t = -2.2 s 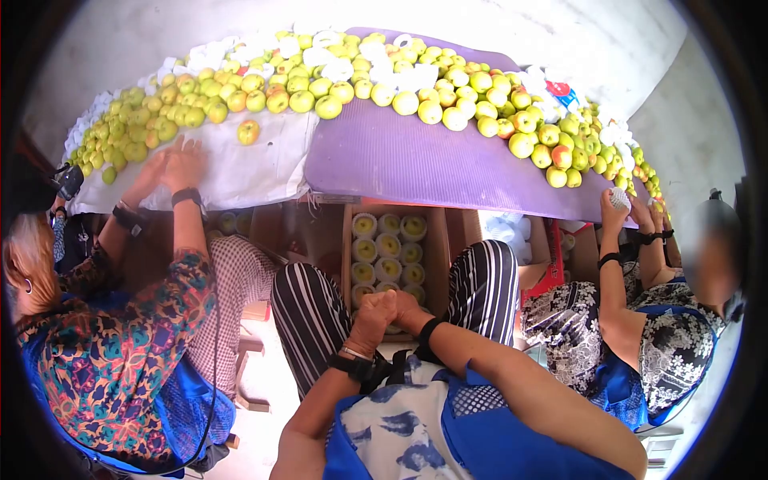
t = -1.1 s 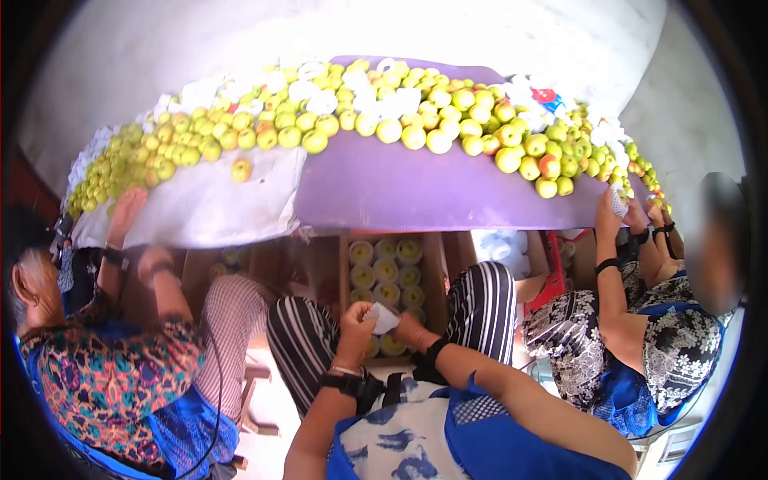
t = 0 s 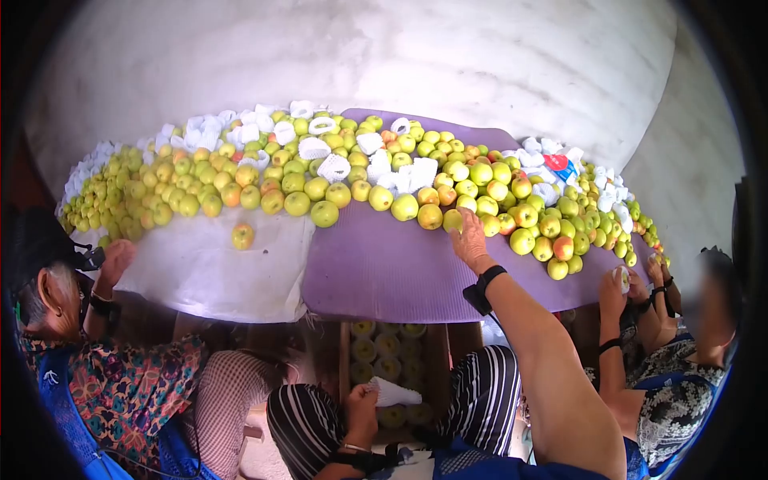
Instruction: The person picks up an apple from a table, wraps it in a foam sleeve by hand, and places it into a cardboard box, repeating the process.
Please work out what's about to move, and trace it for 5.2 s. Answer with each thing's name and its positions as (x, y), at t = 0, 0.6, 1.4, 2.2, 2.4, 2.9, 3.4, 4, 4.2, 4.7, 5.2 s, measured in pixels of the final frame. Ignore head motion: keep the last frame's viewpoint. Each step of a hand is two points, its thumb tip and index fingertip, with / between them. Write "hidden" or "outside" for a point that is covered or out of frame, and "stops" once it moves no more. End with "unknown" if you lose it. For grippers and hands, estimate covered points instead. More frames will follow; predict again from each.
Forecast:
yellow-green apple: (454, 221) (456, 230) (431, 272) (398, 410) (399, 403) (397, 400) (400, 399) (393, 399) stops
white foam net sleeve: (394, 392) (397, 391) (384, 388) (378, 392) (378, 392) (380, 397) (392, 393) stops
left hand: (375, 388)/(375, 388) (380, 388)/(380, 385) (374, 385)/(370, 383) (381, 394)/(375, 396) (383, 395)/(378, 397) (376, 395)/(377, 395) (386, 402)/(383, 402) (392, 404)/(382, 390) (385, 400)/(377, 389) stops
right hand: (453, 228)/(458, 211) (450, 238)/(469, 222) (429, 287)/(430, 260) (413, 411)/(390, 402) (414, 402)/(392, 400) (400, 414)/(396, 392) (398, 413)/(399, 390) (401, 409)/(402, 386) (407, 393)/(408, 384) (413, 386)/(410, 385) (409, 391)/(406, 383)

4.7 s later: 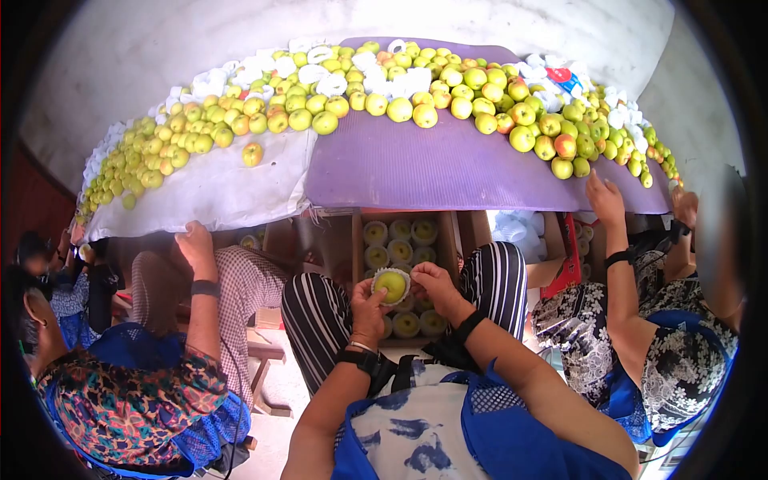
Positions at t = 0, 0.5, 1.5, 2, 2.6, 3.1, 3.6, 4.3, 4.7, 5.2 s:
yellow-green apple: (390, 286) (390, 286) (384, 290) (385, 294) (387, 295) (396, 295) (391, 288) (389, 282) (403, 296) (393, 288)
white foam net sleeve: (390, 286) (390, 286) (394, 276) (393, 285) (394, 288) (400, 287) (388, 279) (384, 282) (399, 299) (390, 290)
right hand: (413, 276)/(411, 276) (409, 280)/(406, 273) (399, 300)/(396, 287) (412, 274)/(418, 268) (408, 280)/(407, 275) (406, 279)/(404, 268) (392, 297)/(386, 284) (407, 289)/(409, 277) (410, 278)/(409, 273) (408, 279)/(407, 283)

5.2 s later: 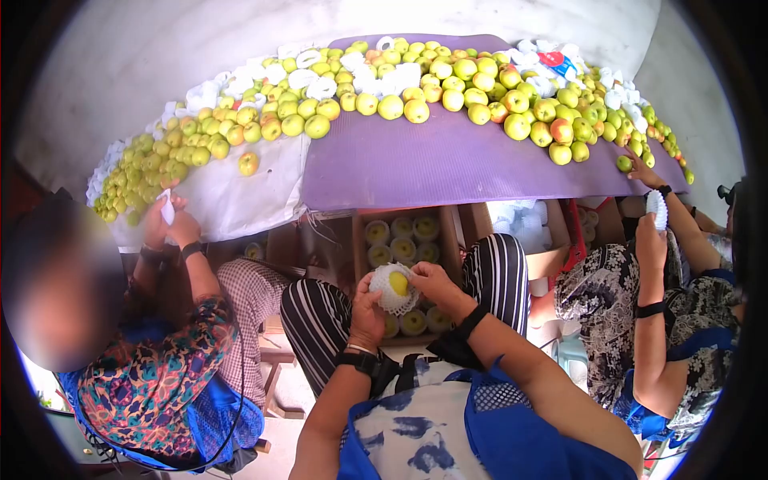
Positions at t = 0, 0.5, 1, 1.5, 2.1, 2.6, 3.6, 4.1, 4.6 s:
yellow-green apple: (395, 287) (387, 278) (383, 288) (393, 311) (395, 300) (411, 271) hidden hidden hidden
white foam net sleeve: (392, 289) (389, 282) (383, 292) (387, 313) (394, 301) (409, 272) hidden hidden hidden
left hand: (379, 293)/(378, 272) (366, 283)/(382, 268) (364, 284)/(379, 271) (377, 294)/(389, 292) (378, 281)/(389, 283) (358, 277)/(370, 283) (382, 277)/(390, 281) (386, 277)/(393, 282) (389, 278)/(395, 283)
right hand: (410, 277)/(409, 281) (414, 266)/(405, 266) (405, 290)/(403, 276) (394, 330)/(379, 287) (402, 298)/(390, 284) (412, 269)/(408, 259) (422, 254)/(426, 238) (422, 251)/(426, 238) (423, 247)/(429, 240)

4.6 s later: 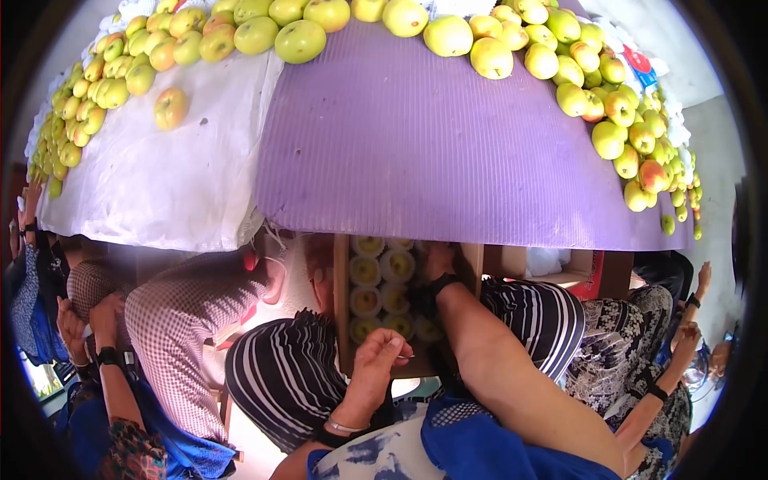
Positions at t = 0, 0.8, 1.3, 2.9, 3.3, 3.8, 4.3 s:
left hand: (396, 339)/(403, 343) (397, 339)/(404, 343) (401, 340)/(407, 344) (403, 343)/(409, 347) (405, 343)/(411, 346) (379, 341)/(385, 345) (375, 336)/(381, 343)
right hand: (424, 236)/(434, 226) (427, 242)/(431, 238) (421, 253)/(427, 244) (418, 248)/(423, 246) (423, 257)/(427, 260) (424, 317)/(416, 309) (579, 264)/(576, 264)

